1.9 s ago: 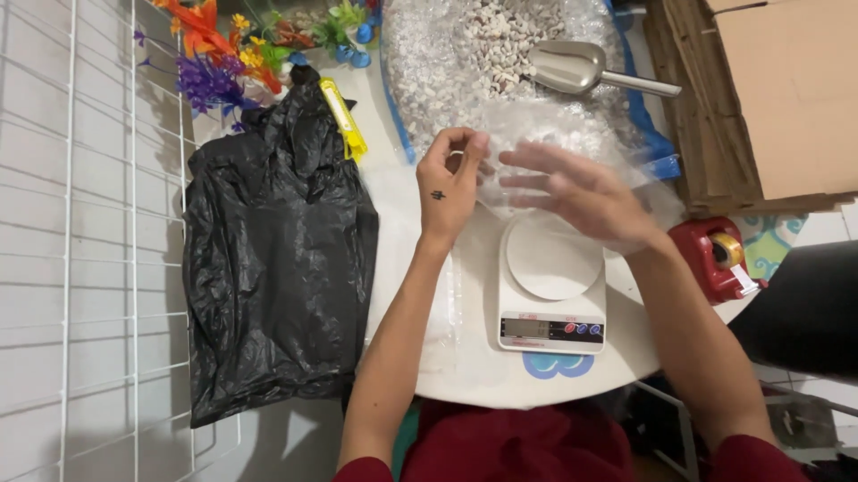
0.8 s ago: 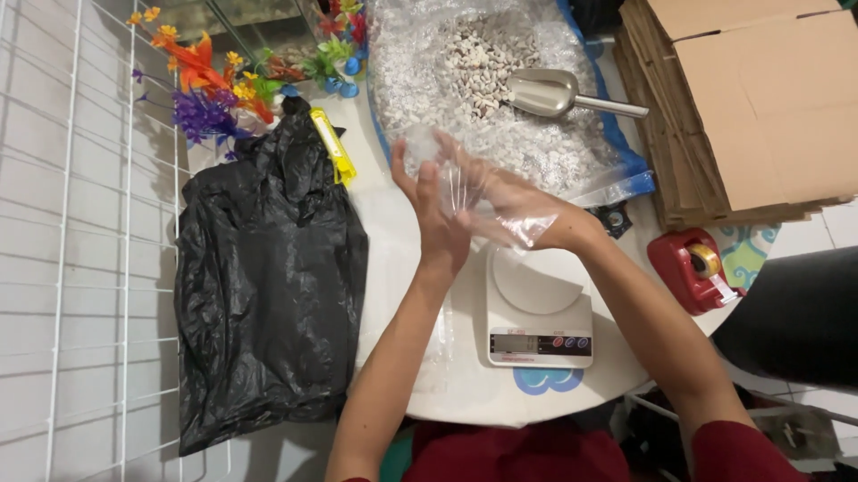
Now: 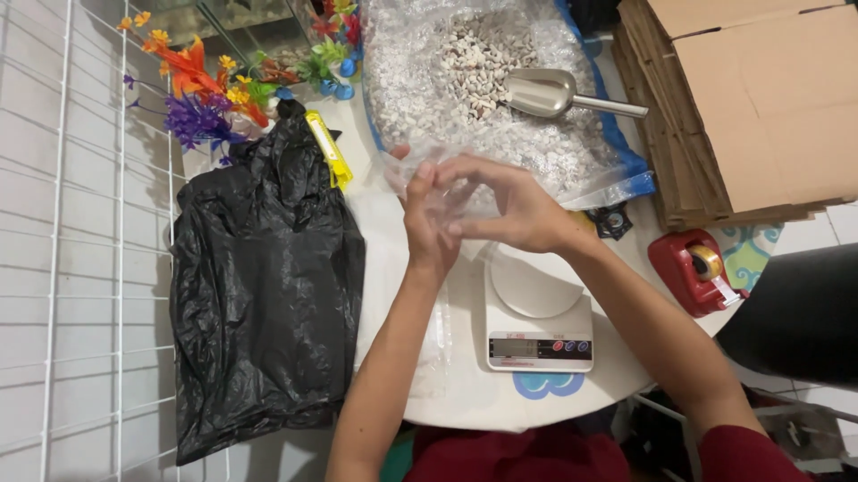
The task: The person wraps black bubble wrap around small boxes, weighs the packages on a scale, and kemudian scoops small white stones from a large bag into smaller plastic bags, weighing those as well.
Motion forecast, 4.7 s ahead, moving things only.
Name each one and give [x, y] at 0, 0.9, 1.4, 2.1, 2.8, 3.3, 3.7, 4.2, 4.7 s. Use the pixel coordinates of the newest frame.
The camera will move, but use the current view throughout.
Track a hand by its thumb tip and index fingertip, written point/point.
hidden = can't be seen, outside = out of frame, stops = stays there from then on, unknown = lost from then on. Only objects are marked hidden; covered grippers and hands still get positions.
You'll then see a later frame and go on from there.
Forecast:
small clear plastic bag: [442, 194] [427, 189] [430, 184] [427, 183] [426, 173] [422, 169] [413, 166] [414, 166] [418, 179]
metal scoop: [551, 94] [551, 94] [551, 94] [554, 101] [529, 79] [550, 61] [555, 58] [521, 150] [450, 160]
left hand: [420, 158]/[404, 136] [388, 171]/[384, 150] [333, 167]/[358, 160] [341, 163]/[370, 155] [339, 166]/[357, 162] [332, 171]/[356, 163] [325, 172]/[348, 173] [336, 173]/[357, 174] [349, 170]/[377, 159]
right hand: [444, 232]/[433, 182] [488, 162]/[424, 172] [524, 133]/[533, 145] [596, 111]/[586, 102] [559, 97]/[560, 90] [581, 84]/[580, 69] [595, 78]/[593, 67] [585, 159]/[574, 138] [504, 164]/[494, 149]

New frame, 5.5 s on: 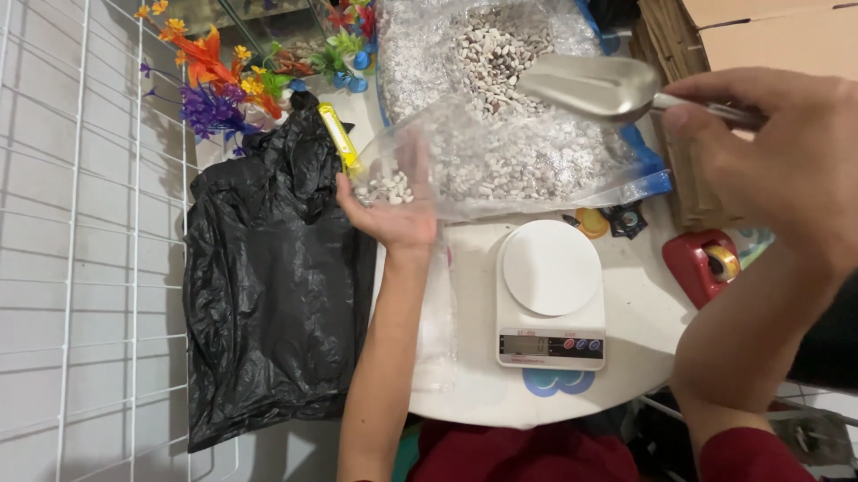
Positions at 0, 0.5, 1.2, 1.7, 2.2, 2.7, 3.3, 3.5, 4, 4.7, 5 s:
metal scoop: [610, 88] [557, 92] [523, 76] [544, 51] [550, 41] [547, 112] [470, 143] [471, 144] [435, 156] [585, 82] [538, 93]
left hand: [344, 175]/[364, 163] [351, 174]/[379, 183] [354, 167]/[381, 172] [352, 166]/[373, 171] [345, 169]/[368, 156] [334, 173]/[374, 157] [357, 169]/[378, 141] [354, 167]/[384, 140] [359, 169]/[392, 141] [360, 175]/[401, 157] [359, 174]/[399, 146]
right hand: [677, 110]/[675, 88] [592, 110]/[584, 109] [545, 95]/[542, 100] [572, 73]/[577, 61] [585, 67]/[586, 57] [612, 126]/[597, 105] [523, 156]/[514, 138] [520, 157]/[514, 142] [495, 164]/[476, 165] [625, 91]/[628, 81] [570, 98]/[573, 92]

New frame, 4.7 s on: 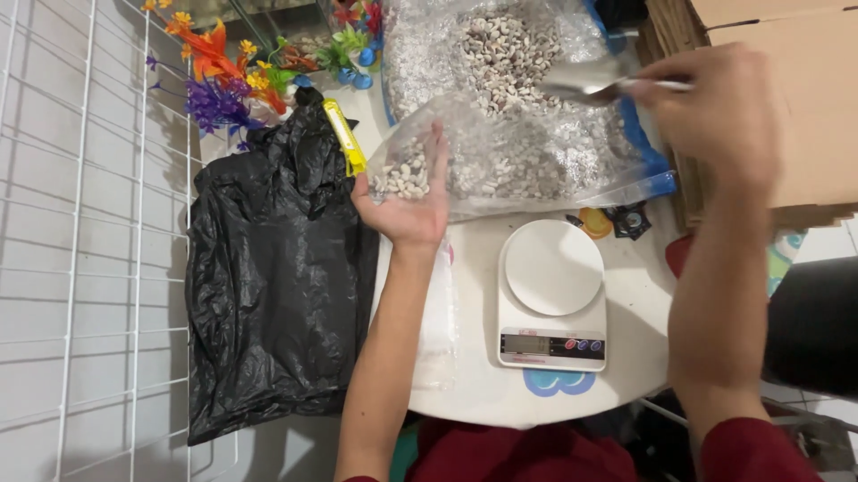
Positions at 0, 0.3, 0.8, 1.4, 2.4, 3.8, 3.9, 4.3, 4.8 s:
metal scoop: [593, 83] [545, 93] [522, 90] [531, 69] [546, 40] [467, 145] [465, 150] [464, 159] [462, 163]
left hand: [365, 173]/[406, 156] [364, 172]/[405, 144] [368, 172]/[407, 155] [365, 169]/[404, 162] [355, 171]/[386, 138] [370, 167]/[387, 129] [368, 165]/[388, 128] [363, 164]/[394, 131] [368, 166]/[407, 125]
right hand: [633, 92]/[636, 82] [577, 99]/[580, 93] [538, 99]/[542, 118] [560, 85]/[555, 96] [605, 69]/[592, 68] [519, 156]/[516, 143] [522, 160]/[515, 146] [528, 159]/[517, 144] [530, 171]/[524, 157]

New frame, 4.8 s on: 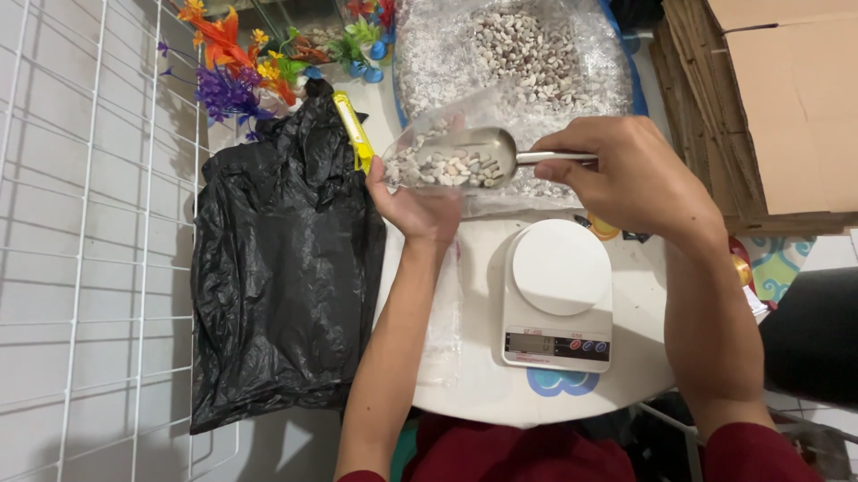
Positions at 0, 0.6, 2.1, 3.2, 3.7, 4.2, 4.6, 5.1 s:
small clear plastic bag: [442, 150] [437, 144] [477, 129] [477, 127] [476, 128] [481, 129] [489, 121] [512, 115]
metal scoop: [476, 158] [512, 128] [544, 69] stops
left hand: [379, 158]/[418, 119] [377, 158]/[413, 128] [399, 141]/[486, 110] [476, 151]/[463, 148] [460, 142]/[456, 161] [497, 156]/[473, 140] [487, 151]/[466, 132] [510, 120]/[483, 102]
right hand: [543, 167]/[537, 154] [576, 139]/[572, 128] [527, 97]/[517, 101] [496, 153]/[504, 119] [495, 155]/[503, 139] [503, 150]/[507, 134] [493, 148]/[496, 130] [517, 109]/[514, 101]

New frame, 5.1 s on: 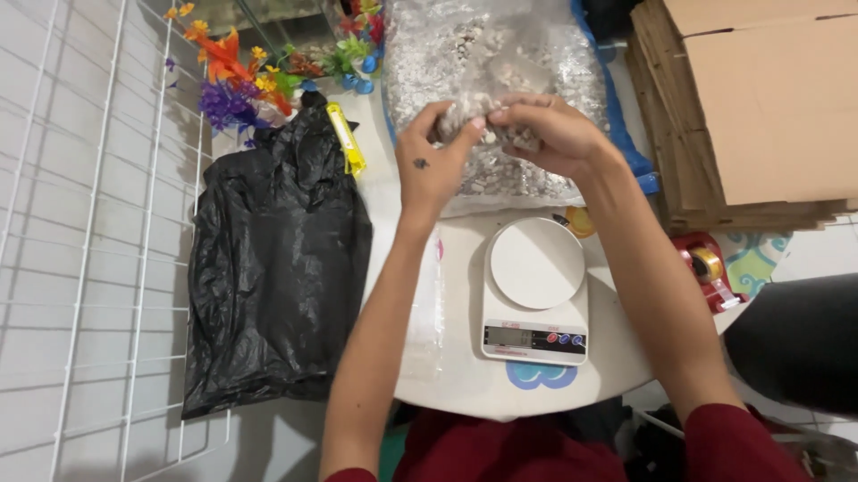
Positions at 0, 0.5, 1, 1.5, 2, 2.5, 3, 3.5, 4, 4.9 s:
small clear plastic bag: [485, 118] [509, 86] [510, 91] [510, 97] [504, 82] [511, 83] [512, 78] [512, 83] [497, 110] [504, 143]
left hand: [480, 122]/[457, 107] [484, 73]/[484, 80] [481, 75]/[479, 77] [488, 84]/[476, 91] [473, 73]/[462, 78] [480, 70]/[469, 78] [476, 68]/[468, 71] [481, 79]/[472, 87] [475, 113]/[445, 121] [463, 124]/[473, 112]
right hand: [490, 113]/[488, 106] [526, 70]/[517, 86] [526, 82]/[535, 90] [526, 79]/[531, 80] [536, 64]/[532, 74] [546, 52]/[557, 63] [547, 55]/[559, 81] [544, 55]/[542, 72] [533, 82]/[525, 96] [533, 119]/[525, 124]

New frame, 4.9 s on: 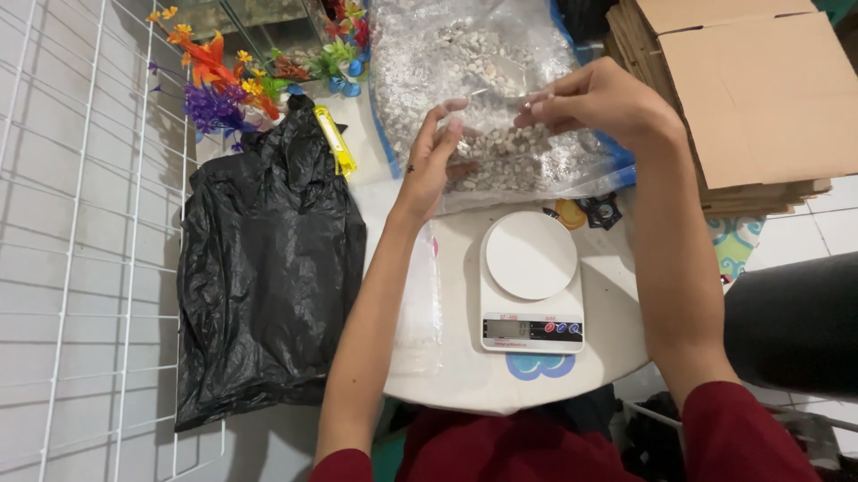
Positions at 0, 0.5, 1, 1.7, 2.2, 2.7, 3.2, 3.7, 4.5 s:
small clear plastic bag: [499, 137] [518, 142] [499, 130] [516, 135] [505, 140] [507, 145] [501, 143] [498, 145] [502, 163]
left hand: [458, 120]/[467, 109] [479, 144]/[485, 121] [449, 130]/[461, 122] [472, 136]/[477, 129] [452, 129]/[471, 133] [498, 178]/[476, 151] [496, 170]/[477, 138] [494, 170]/[484, 138] [508, 183]/[498, 152]
right hand: [527, 112]/[520, 117] [532, 77]/[528, 72] [522, 90]/[505, 59] [535, 132]/[546, 124] [547, 138]/[548, 113] [543, 136]/[556, 123] [551, 134]/[557, 120] [562, 130]/[569, 120] [537, 165]/[539, 146]

